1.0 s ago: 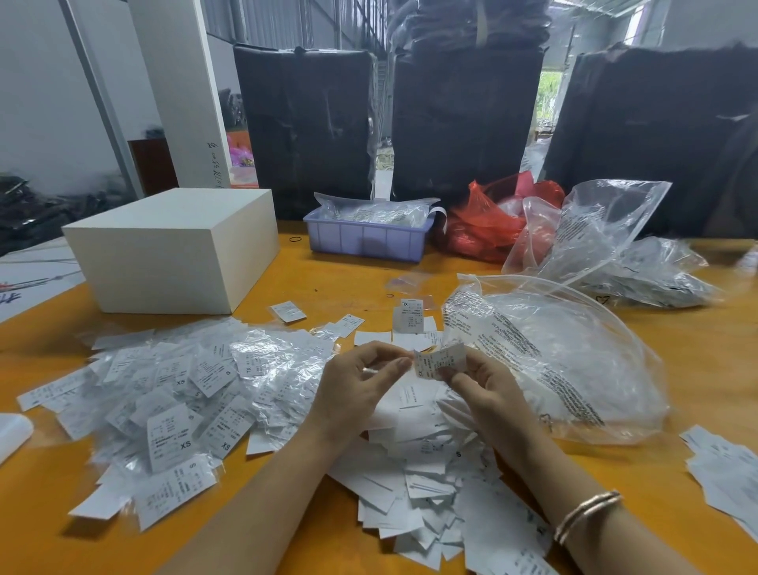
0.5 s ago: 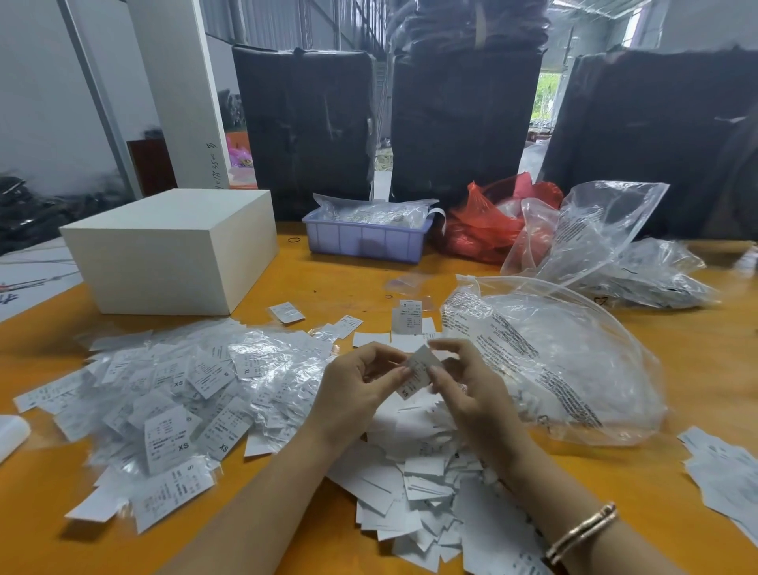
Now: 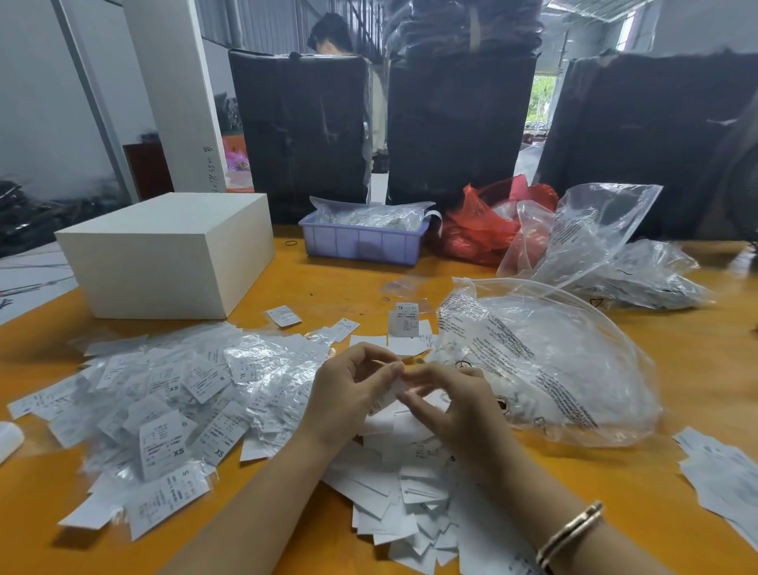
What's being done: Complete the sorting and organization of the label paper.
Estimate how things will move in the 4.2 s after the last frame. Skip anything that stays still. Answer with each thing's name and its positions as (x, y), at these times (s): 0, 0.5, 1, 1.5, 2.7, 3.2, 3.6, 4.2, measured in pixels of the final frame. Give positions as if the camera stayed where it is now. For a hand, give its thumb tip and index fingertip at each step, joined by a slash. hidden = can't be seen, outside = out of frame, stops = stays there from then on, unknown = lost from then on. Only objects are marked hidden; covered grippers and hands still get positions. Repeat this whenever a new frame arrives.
small clear plastic sleeve: hidden hidden hidden hidden hidden (431, 361) (370, 385) (370, 384)
left hand: (403, 364)/(400, 361) (332, 343)/(337, 312) (328, 355)/(342, 317) (393, 378)/(407, 364) (391, 367)/(406, 357) (416, 360)/(419, 336) (380, 340)/(372, 340) (371, 341)/(367, 330)
right hand: (394, 395)/(395, 380) (528, 331)/(517, 317) (530, 359)/(521, 362) (530, 355)/(529, 341) (582, 328)/(582, 325) (451, 355)/(443, 353) (431, 422)/(435, 405) (465, 351)/(457, 351)

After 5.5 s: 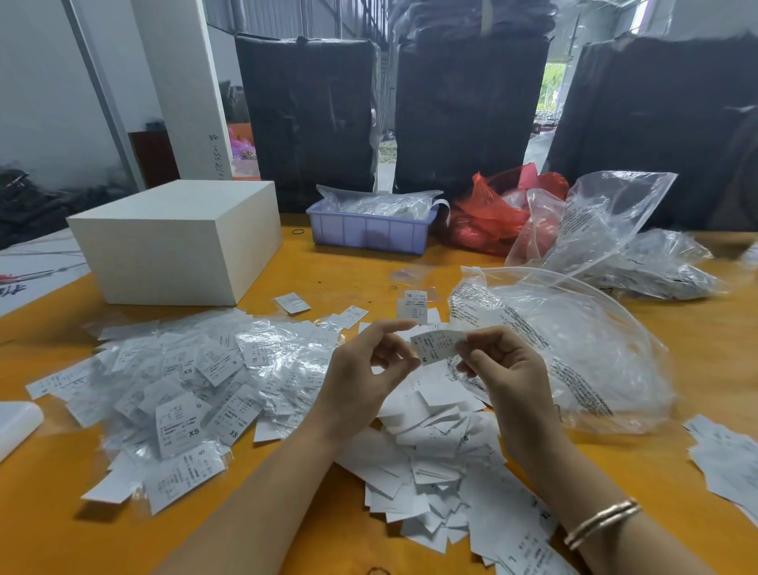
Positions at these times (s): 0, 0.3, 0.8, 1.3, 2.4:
small clear plastic sleeve: (424, 349) (429, 348) (431, 352) (432, 359) (410, 375)
white printed paper label: (437, 345) (438, 347) (435, 351) (433, 359) (410, 376)
left hand: (416, 358)/(415, 321) (409, 349)/(409, 316) (409, 347)/(405, 317) (407, 344)/(403, 318) (422, 350)/(418, 329)
right hand: (457, 346)/(458, 343) (457, 352)/(456, 345) (453, 355)/(453, 351) (448, 360)/(444, 355) (426, 360)/(424, 357)

